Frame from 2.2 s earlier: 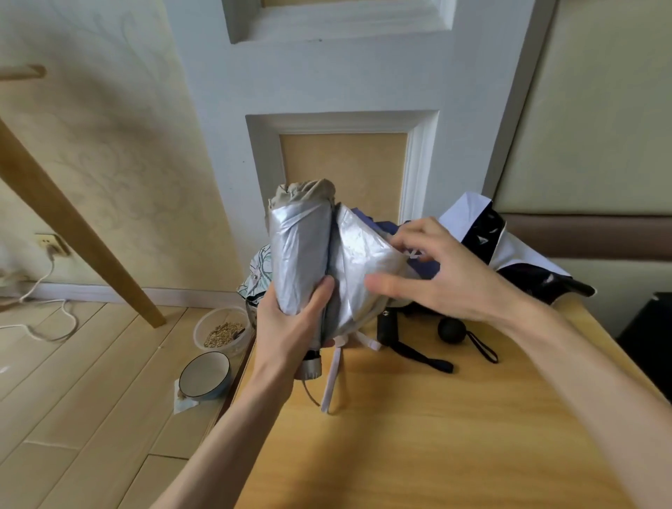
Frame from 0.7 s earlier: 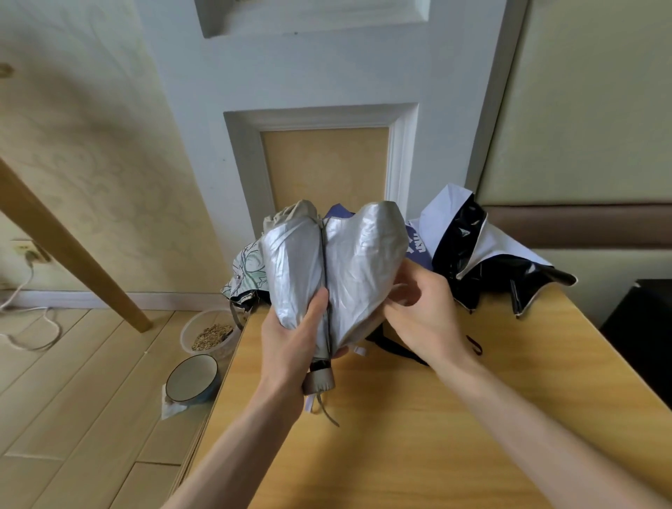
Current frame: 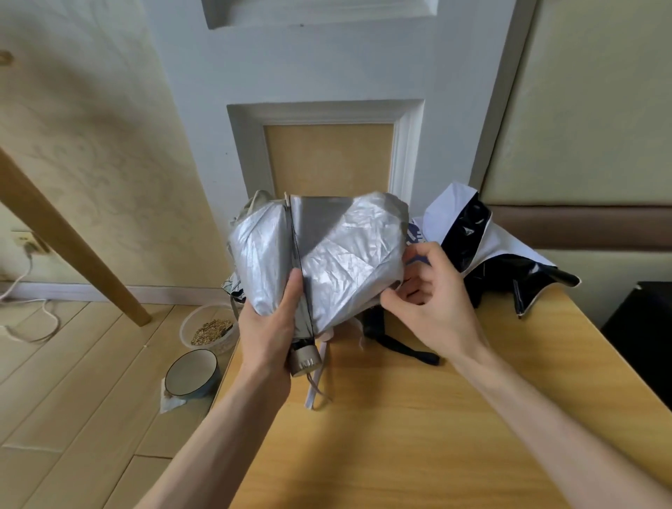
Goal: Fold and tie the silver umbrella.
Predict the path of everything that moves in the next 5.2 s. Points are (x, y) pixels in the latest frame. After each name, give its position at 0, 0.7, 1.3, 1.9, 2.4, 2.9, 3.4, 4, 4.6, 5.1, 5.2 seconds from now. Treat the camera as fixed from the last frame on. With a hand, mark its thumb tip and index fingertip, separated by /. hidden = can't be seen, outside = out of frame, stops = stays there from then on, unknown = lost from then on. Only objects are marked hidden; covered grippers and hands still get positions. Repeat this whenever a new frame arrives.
silver folding umbrella: (304, 267) (302, 263) (308, 259) (309, 258) (297, 259) (293, 258) (289, 258) (304, 259) (318, 264) (294, 260) (293, 261)
left hand: (299, 269)/(289, 272) (306, 280)/(278, 271) (314, 284)/(278, 263) (308, 287)/(271, 260) (298, 282)/(252, 258) (300, 285)/(253, 263) (294, 280)/(248, 263) (311, 283)/(273, 264) (321, 284)/(276, 260) (301, 274)/(250, 259) (304, 278)/(252, 262)
right hand: (382, 292)/(398, 266) (399, 275)/(414, 271) (401, 260)/(390, 267) (407, 278)/(407, 272) (387, 290)/(390, 277) (390, 286)/(400, 277) (402, 291)/(410, 252) (401, 260)/(393, 257) (426, 246)/(418, 245) (388, 283)/(399, 272) (388, 274)/(395, 277)

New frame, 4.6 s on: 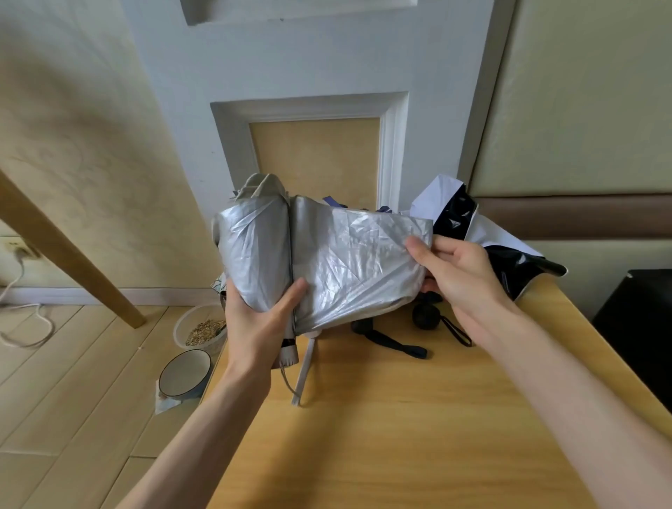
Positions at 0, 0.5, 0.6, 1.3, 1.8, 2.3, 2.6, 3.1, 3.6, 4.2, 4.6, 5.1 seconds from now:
silver folding umbrella: (300, 260) (276, 257) (275, 258) (269, 257) (263, 254) (264, 254) (263, 252) (275, 253) (311, 258) (324, 281) (334, 281) (350, 279)
left hand: (304, 280)/(259, 257) (283, 271)/(232, 257) (287, 275)/(235, 260) (280, 274)/(228, 262) (272, 270)/(219, 259) (276, 270)/(224, 258) (271, 270)/(220, 259) (280, 271)/(235, 257) (323, 297)/(281, 257) (342, 308)/(326, 284) (309, 272)/(324, 267) (241, 272)/(225, 231)
right hand: (409, 239)/(401, 238) (371, 277)/(383, 266) (371, 269)/(379, 272) (378, 268)/(387, 270) (376, 273)/(371, 256) (385, 243)/(367, 256) (378, 250)/(378, 255) (380, 243)/(380, 242) (379, 211)/(385, 177) (305, 194)/(300, 174) (336, 227)/(356, 219) (347, 217)/(366, 211)

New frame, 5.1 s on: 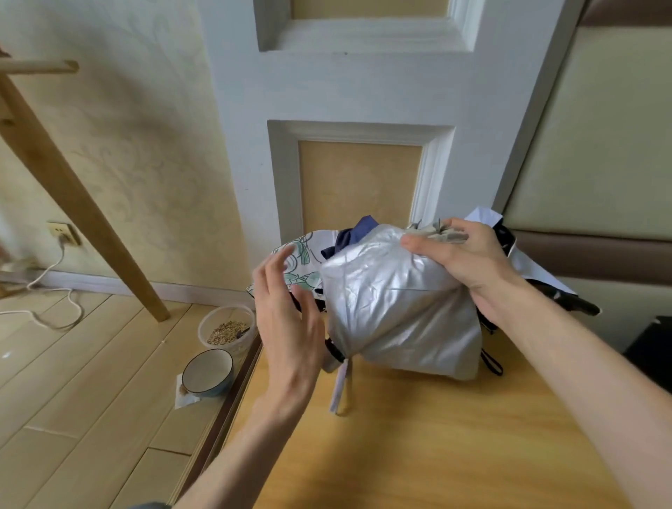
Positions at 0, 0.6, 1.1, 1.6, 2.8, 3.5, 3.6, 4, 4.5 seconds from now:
silver folding umbrella: (397, 299) (384, 290) (358, 279) (359, 280) (349, 279) (330, 274) (334, 277) (346, 284) (387, 310)
left hand: (300, 282)/(289, 244) (374, 314)/(360, 303) (351, 299)/(337, 294) (348, 294)/(337, 284) (348, 293)/(330, 282) (326, 283)/(300, 270) (335, 290)/(305, 274) (342, 295)/(307, 275) (421, 367)/(397, 297)
right hand: (401, 241)/(417, 237) (386, 208)/(391, 197) (450, 308)/(435, 301) (447, 334)/(444, 277) (440, 296)/(444, 293) (430, 307)/(424, 278) (424, 296)/(413, 280) (436, 273)/(430, 268) (363, 242)/(350, 243)

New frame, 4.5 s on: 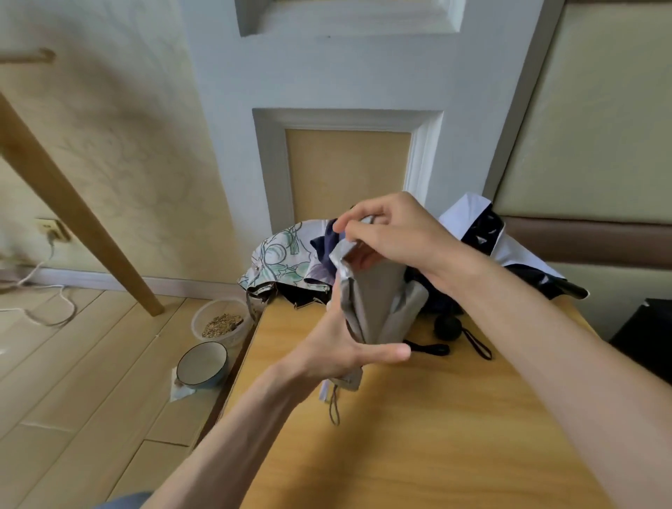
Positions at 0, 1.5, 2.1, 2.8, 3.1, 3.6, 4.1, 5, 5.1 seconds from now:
silver folding umbrella: (373, 297) (384, 282) (370, 285) (346, 270) (346, 269) (351, 270) (348, 267) (344, 264) (344, 260)
left hand: (407, 352)/(385, 284) (379, 320)/(352, 249) (373, 326)/(343, 262) (355, 296)/(342, 301) (345, 295)/(336, 298) (352, 301)/(337, 289) (339, 305)/(328, 288) (329, 302)/(320, 286) (331, 299)/(322, 285)
right hand: (348, 228)/(334, 230) (361, 221)/(379, 229) (348, 235)/(366, 218) (400, 234)/(399, 234) (422, 295)/(413, 287) (438, 293)/(433, 282) (438, 258)/(460, 266) (450, 283)/(439, 276) (438, 271)/(435, 254)

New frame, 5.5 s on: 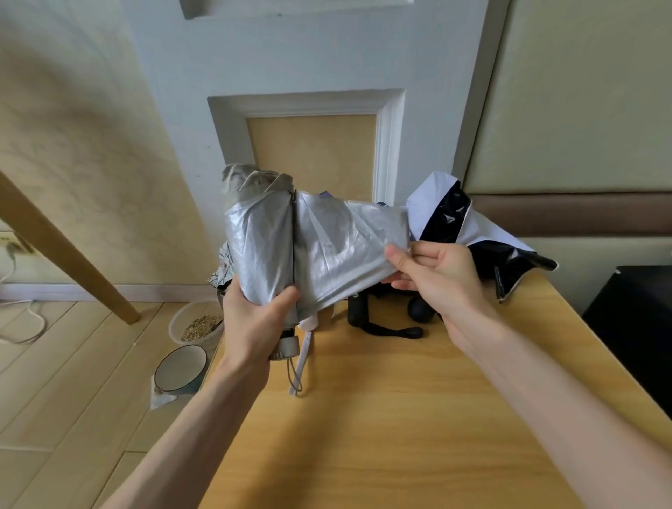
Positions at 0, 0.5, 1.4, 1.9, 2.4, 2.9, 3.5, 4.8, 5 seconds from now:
silver folding umbrella: (296, 252) (307, 261) (325, 260) (335, 269) (319, 263) (318, 272) (317, 279) (330, 263) (340, 270)
left hand: (296, 292)/(280, 275) (324, 284)/(291, 271) (283, 262)/(318, 290) (253, 266)/(227, 231) (320, 271)/(289, 218) (260, 249)/(273, 253) (258, 251)/(269, 248) (340, 282)/(298, 252) (303, 266)/(302, 248)
right hand: (390, 249)/(389, 251) (384, 229)/(376, 233) (330, 212)/(339, 202) (332, 219)/(345, 211) (307, 189)/(360, 224) (316, 192)/(370, 222) (299, 240)/(332, 243) (328, 204)/(352, 208) (335, 206)/(358, 214)

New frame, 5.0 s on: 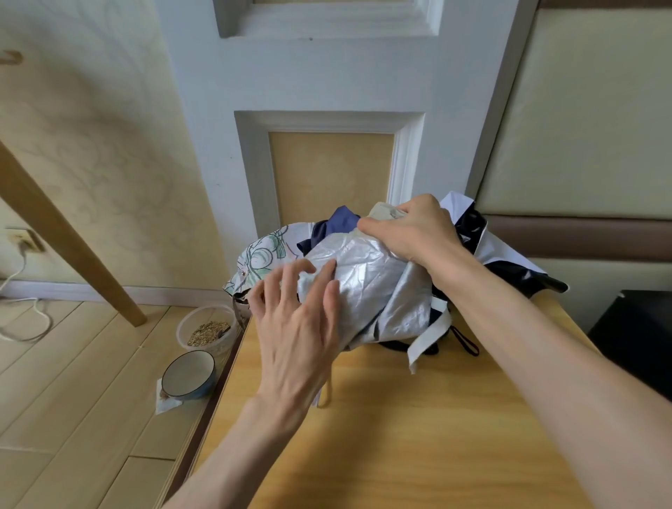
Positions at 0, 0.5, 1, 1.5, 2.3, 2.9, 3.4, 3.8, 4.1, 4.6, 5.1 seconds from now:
silver folding umbrella: (365, 285) (376, 288) (318, 277) (336, 292) (318, 287) (320, 287) (323, 288) (328, 290) (326, 290) (332, 293) (327, 290)
left hand: (334, 281)/(330, 262) (381, 315)/(350, 263) (322, 268)/(325, 276) (363, 294)/(339, 298) (313, 289)/(313, 293) (321, 278)/(322, 280) (313, 277)/(311, 277) (313, 278)/(309, 281) (311, 275)/(314, 279) (321, 281)/(327, 287) (314, 278)/(322, 284)
right hand: (362, 224)/(383, 232) (359, 212)/(403, 232) (361, 269)/(364, 239) (380, 285)/(380, 283) (407, 277)/(404, 283) (332, 334)/(339, 304) (417, 262)/(406, 261) (429, 303)/(427, 290) (409, 303)/(402, 262) (421, 289)/(429, 246) (420, 292)/(420, 253)

